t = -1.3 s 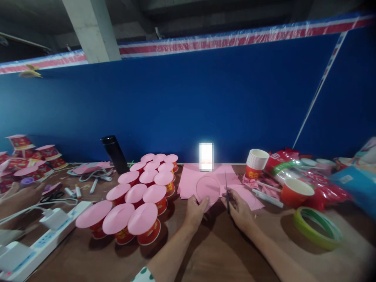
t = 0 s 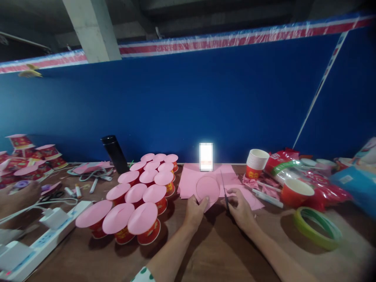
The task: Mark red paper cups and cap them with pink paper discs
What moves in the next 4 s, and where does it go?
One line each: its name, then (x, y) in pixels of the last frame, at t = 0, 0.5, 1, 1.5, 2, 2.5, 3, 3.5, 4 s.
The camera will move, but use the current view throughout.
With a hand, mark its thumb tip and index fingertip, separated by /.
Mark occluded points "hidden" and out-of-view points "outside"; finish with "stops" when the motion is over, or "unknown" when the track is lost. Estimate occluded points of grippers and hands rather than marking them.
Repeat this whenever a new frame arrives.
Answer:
right hand: (224, 199)/(227, 194) (224, 199)/(230, 202) (223, 200)/(228, 201) (223, 200)/(226, 200) (225, 198)/(225, 198) (224, 198)/(223, 192) (225, 194)/(224, 189) (223, 199)/(222, 190) (219, 201)/(217, 195)

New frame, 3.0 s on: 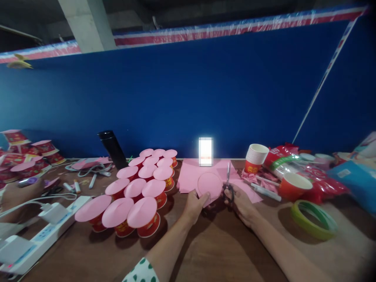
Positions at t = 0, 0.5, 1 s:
dark-handled scissors: (228, 185) (225, 186) (221, 189)
right hand: (223, 188)/(223, 183) (221, 193)/(221, 184) (218, 195)/(216, 190)

